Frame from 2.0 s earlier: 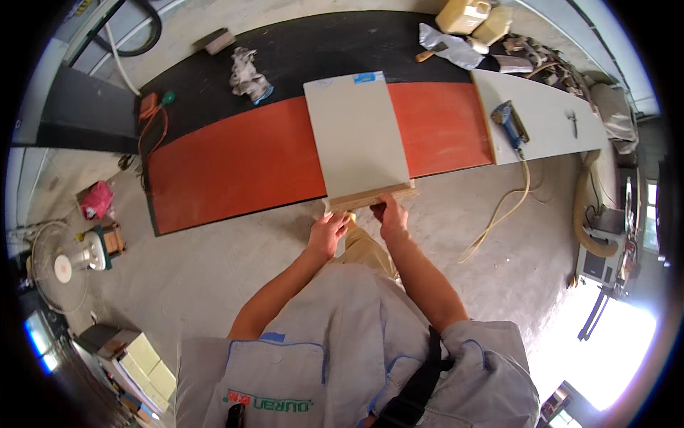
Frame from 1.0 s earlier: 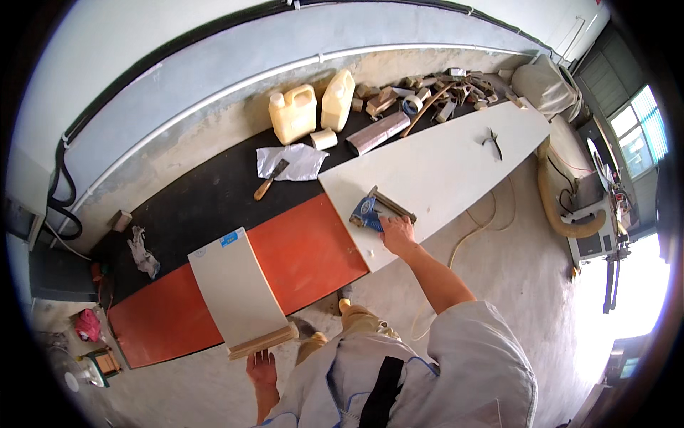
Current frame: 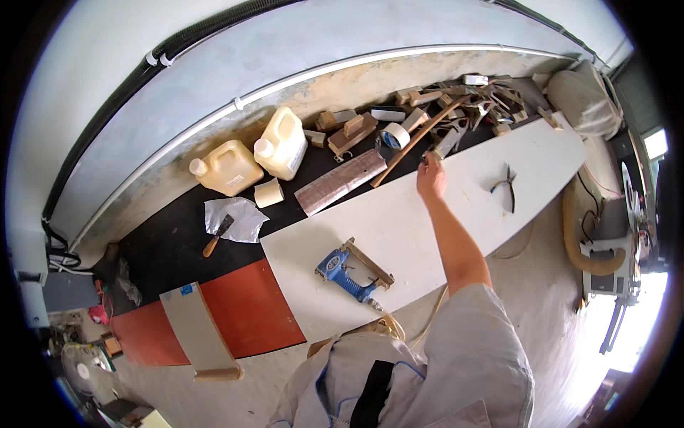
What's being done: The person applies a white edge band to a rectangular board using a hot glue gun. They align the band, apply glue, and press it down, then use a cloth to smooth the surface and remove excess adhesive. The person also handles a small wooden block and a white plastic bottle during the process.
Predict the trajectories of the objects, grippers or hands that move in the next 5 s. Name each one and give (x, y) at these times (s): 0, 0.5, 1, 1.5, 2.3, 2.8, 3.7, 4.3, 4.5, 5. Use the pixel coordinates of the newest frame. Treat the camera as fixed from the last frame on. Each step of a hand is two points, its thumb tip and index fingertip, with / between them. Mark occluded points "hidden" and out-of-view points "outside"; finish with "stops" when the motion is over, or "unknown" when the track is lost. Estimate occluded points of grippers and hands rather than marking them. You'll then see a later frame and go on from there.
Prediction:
grey rectangular board with curved white edge: (197, 330) (197, 330) (197, 330) (200, 334) (200, 339) (197, 345) (192, 333) (205, 324) (203, 328) (199, 334)
small wooden block: (434, 156) (345, 230) (239, 312) (220, 359) (221, 364) (202, 360) (209, 365) hidden hidden hidden
left hand: (277, 370)/(277, 368) (311, 398)/(309, 397) (279, 382)/(280, 378) (235, 368)/(230, 364) (237, 372)/(232, 368) (227, 374)/(221, 372) (229, 371)/(223, 367) (219, 364)/(224, 354) (218, 364)/(224, 358) (213, 365)/(216, 361)
right hand: (423, 163)/(427, 153) (430, 113)/(433, 102) (239, 304)/(231, 308) (217, 354)/(218, 357) (220, 359)/(218, 363) (201, 353)/(197, 359) (208, 359)/(205, 360) (351, 230)/(344, 208) (307, 304)/(299, 290) outside

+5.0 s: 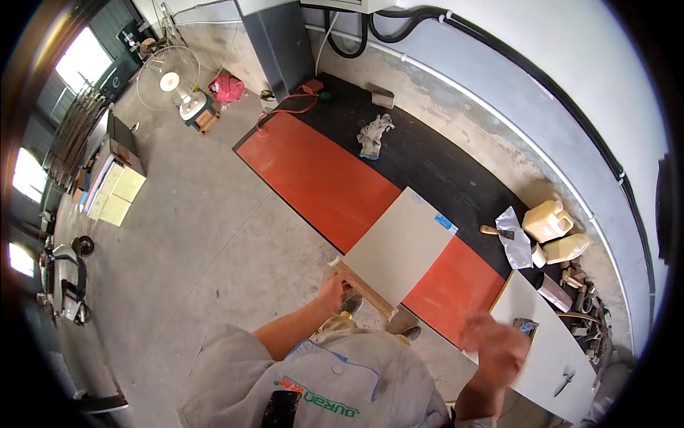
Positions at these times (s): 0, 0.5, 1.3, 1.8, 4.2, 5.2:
crumpled grey cloth: (374, 136) (374, 136) (379, 142) (345, 272) (219, 169) (203, 239)
left hand: (346, 272)/(348, 271) (342, 281)/(345, 281) (379, 143)/(380, 126) (335, 272)/(350, 307) (206, 179)/(225, 191) (189, 236)/(192, 242)

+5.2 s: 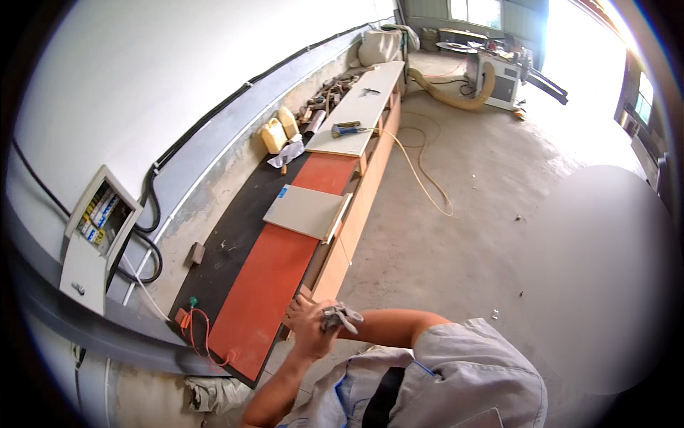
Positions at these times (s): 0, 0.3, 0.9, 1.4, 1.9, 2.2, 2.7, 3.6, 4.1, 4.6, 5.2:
grey rectangular board with curved white edge: (307, 212) (307, 212) (307, 212) (307, 212) (307, 212) (307, 212) (307, 212) (307, 212) (296, 212) (299, 195) (281, 197)
crumpled grey cloth: (339, 318) (305, 321) (296, 360) (303, 348) (309, 337) (348, 383) outside hidden hidden (381, 232) (393, 233)
left hand: (340, 321)/(340, 307) (297, 321)/(292, 315) (280, 394)/(291, 388) outside outside outside outside (312, 256)/(306, 258) (334, 232)/(327, 229) (335, 204)/(329, 206) (312, 219)/(306, 214)
right hand: (294, 331)/(290, 321) (309, 339)/(300, 324) (293, 360)/(284, 357) (313, 357)/(308, 350) (300, 335)/(299, 326) (337, 380)/(347, 369) (369, 422)/(380, 414) (427, 367)/(433, 363) (429, 312)/(434, 311) (376, 220)/(378, 224) (386, 223)/(390, 227)

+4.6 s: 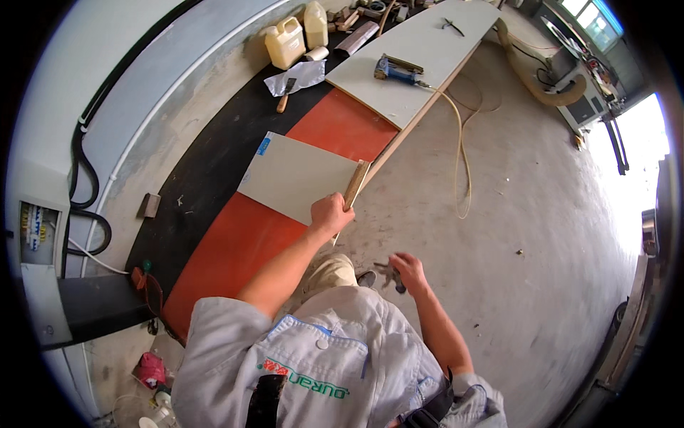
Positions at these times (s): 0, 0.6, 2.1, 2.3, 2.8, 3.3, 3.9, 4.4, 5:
grey rectangular board with curved white edge: (302, 180) (277, 167) hidden hidden hidden (276, 164) stops
crumpled grey cloth: (389, 275) (402, 269) (452, 344) (471, 342) (526, 337) (580, 301) (567, 273) (554, 250) hidden
left hand: (351, 209)/(341, 208) (312, 209)/(306, 202) (604, 331)/(597, 327) (611, 324)/(609, 326) (627, 277)/(627, 274) (642, 290)/(639, 295) (499, 290)/(492, 291) (483, 282)/(479, 284) (497, 289)/(496, 292)
right hand: (391, 257)/(392, 257) (401, 252)/(404, 252) (458, 343)/(461, 344) (476, 340)/(478, 342) (531, 335)/(529, 337) (584, 297)/(584, 295) (559, 277)/(559, 273) (555, 248)/(553, 242) (551, 258)/(551, 253)

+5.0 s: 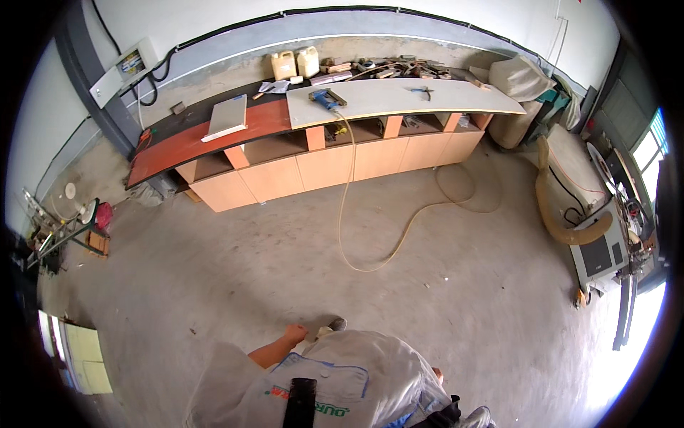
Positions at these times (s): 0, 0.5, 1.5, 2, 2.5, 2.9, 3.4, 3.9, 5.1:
grey rectangular board with curved white edge: (228, 117) (228, 117) (228, 117) (228, 117) (228, 117) (228, 117) (228, 117) (228, 117) (207, 78)
crumpled grey cloth: hidden hidden hidden hidden hidden hidden (192, 204) (189, 191) (175, 111)
left hand: (308, 330)/(307, 334) (306, 321)/(306, 323) (302, 329)/(303, 331) (296, 401)/(294, 404) (240, 357)/(246, 362) (220, 327)/(222, 328) (190, 217)/(183, 213) (195, 187)/(193, 189) (171, 104)/(181, 103)
right hand: (421, 372)/(428, 368) (418, 353)/(425, 348) (415, 336)/(417, 332) (395, 316)/(399, 314) (283, 281)/(282, 274) (253, 236)/(254, 230) (185, 195)/(195, 197) (223, 144)/(224, 133) (179, 42)/(192, 41)

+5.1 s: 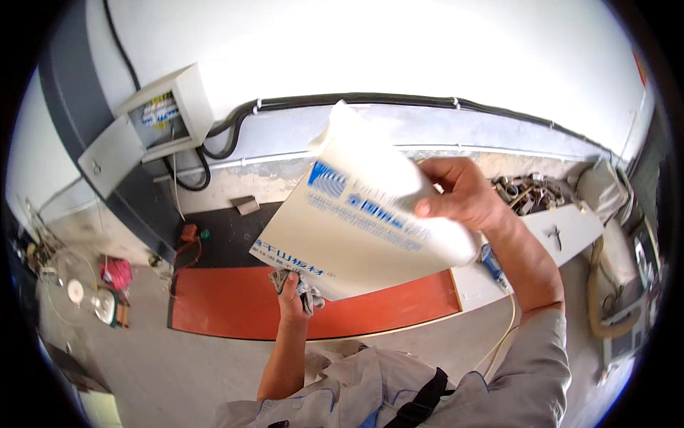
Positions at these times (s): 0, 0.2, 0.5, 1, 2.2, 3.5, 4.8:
grey rectangular board with curved white edge: (358, 219) (346, 242) (354, 252) (357, 260) (352, 258) (390, 277) (373, 289)
crumpled grey cloth: (299, 289) (287, 276) (303, 273) (309, 272) (262, 295) (305, 258) (320, 296)
left hand: (288, 271)/(302, 262) (273, 257)/(289, 248) (292, 250)/(312, 239) (300, 252)/(326, 246) (272, 275)/(267, 264) (318, 243)/(321, 238) (337, 296)/(331, 292)
right hand: (414, 211)/(407, 182) (397, 272)/(394, 247) (408, 281)/(401, 265) (419, 282)/(406, 272) (451, 234)/(459, 214) (508, 286)/(493, 293) (393, 293)/(395, 272)

